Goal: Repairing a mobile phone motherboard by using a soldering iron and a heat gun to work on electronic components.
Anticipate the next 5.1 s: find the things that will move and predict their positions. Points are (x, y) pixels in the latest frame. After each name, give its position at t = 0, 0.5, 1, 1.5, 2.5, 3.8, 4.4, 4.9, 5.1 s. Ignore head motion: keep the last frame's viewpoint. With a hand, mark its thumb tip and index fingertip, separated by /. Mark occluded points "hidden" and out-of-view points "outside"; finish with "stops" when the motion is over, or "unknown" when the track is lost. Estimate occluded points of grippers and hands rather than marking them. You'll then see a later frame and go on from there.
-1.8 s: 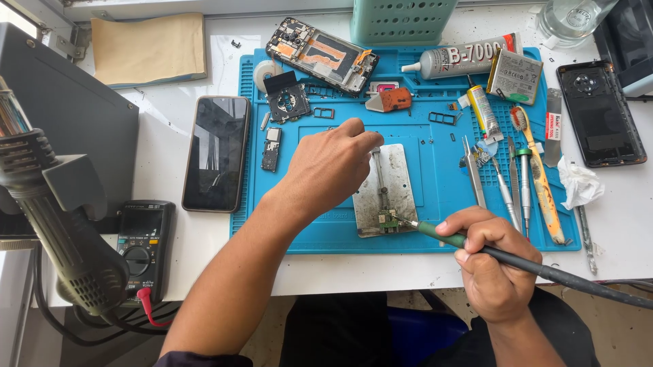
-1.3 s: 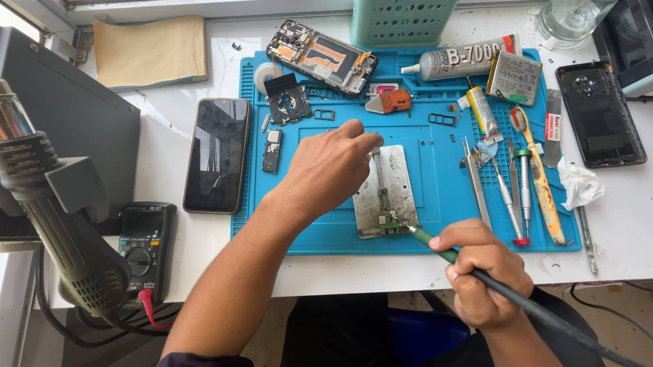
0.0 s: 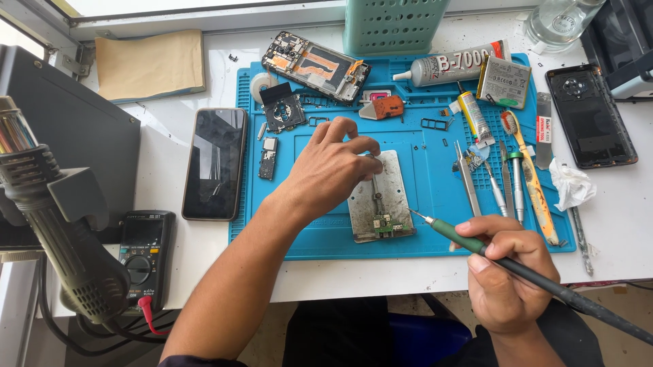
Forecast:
green-grip soldering iron: (502, 260) (514, 252) (503, 253) (505, 247) (496, 249) (494, 259) (498, 249) (509, 238) (513, 237)
left hand: (372, 178)/(379, 171) (374, 183)/(377, 174) (372, 186)/(370, 183) (375, 179)/(372, 176) stops
right hand: (480, 257)/(491, 248) (489, 251)/(504, 240) (482, 248)/(478, 237) (480, 245)/(477, 237) (475, 245)/(469, 239) (471, 247)/(460, 242) (473, 245)/(465, 243) (492, 244)/(481, 233) (499, 246)/(487, 234)

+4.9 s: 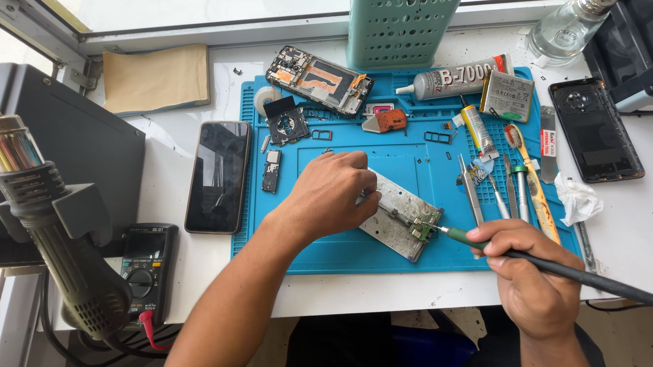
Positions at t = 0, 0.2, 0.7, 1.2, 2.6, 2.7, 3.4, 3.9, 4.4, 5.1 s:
green-grip soldering iron: (516, 255) (520, 254) (518, 253) (517, 254) (508, 264) (508, 263) (509, 263) (526, 231) (530, 235) (519, 241)
right hand: (498, 260)/(487, 249) (506, 263)/(493, 250) (501, 263)/(488, 250) (500, 261)/(489, 255) (482, 259)/(478, 252) (482, 257)/(478, 250) (485, 260)/(479, 253) (502, 242)/(499, 234) (513, 245)/(514, 238) (497, 248)/(494, 242)

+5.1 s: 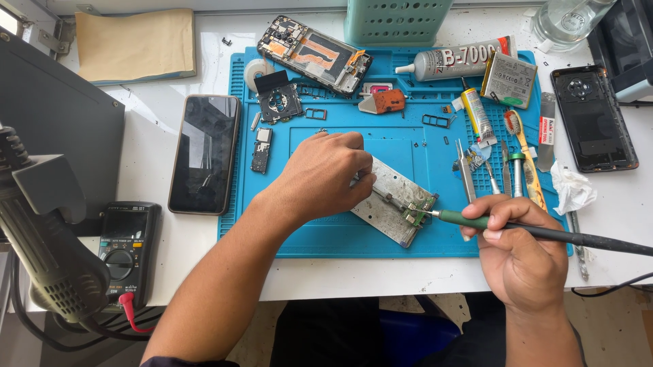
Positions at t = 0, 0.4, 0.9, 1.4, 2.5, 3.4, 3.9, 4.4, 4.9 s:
green-grip soldering iron: (515, 228) (509, 236) (501, 247) (497, 251) (495, 257) (494, 256) (490, 261) stops
left hand: (374, 175)/(365, 176) (373, 174)/(365, 175) (376, 176)/(365, 176) (373, 174)/(365, 176) (366, 183)/(362, 170) (360, 182)/(360, 178) stops
right hand: (492, 235)/(490, 228) (484, 241)/(484, 230) (475, 243)/(474, 237) (472, 245)/(470, 241) (469, 249)/(463, 243) (469, 249)/(458, 243) stops

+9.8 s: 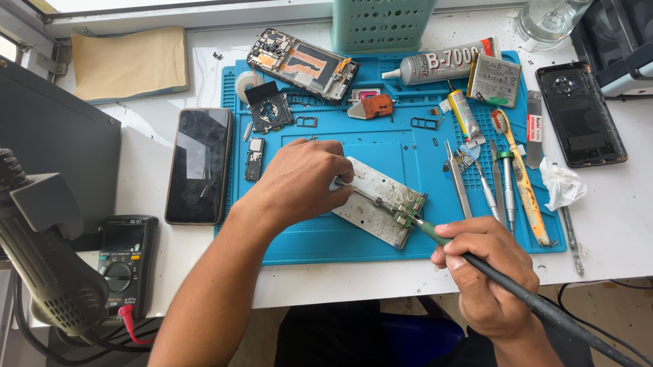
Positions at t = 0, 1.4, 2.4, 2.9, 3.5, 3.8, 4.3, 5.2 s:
green-grip soldering iron: (480, 264) (493, 248) stops
right hand: (456, 253)/(446, 253) (467, 237)/(464, 232) stops

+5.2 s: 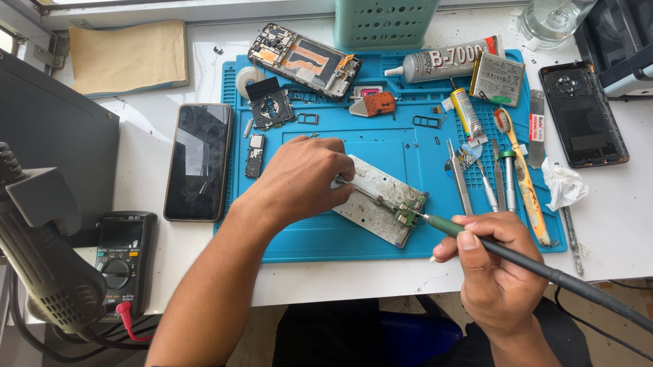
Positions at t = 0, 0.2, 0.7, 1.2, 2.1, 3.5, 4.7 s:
green-grip soldering iron: (495, 248) (492, 254) (477, 264) (465, 274) (456, 285) (463, 280) (462, 280)
metal holder with clamped circuit board: (379, 199) (375, 202) (368, 210) stops
left hand: (350, 185)/(350, 179) (346, 188)/(343, 187) (327, 205)/(326, 211) stops
right hand: (467, 236)/(467, 231) (463, 240)/(467, 234) (455, 253)/(459, 247) (443, 260)/(445, 257) (434, 269)/(438, 263) (439, 263)/(444, 259) (440, 264)/(444, 259)

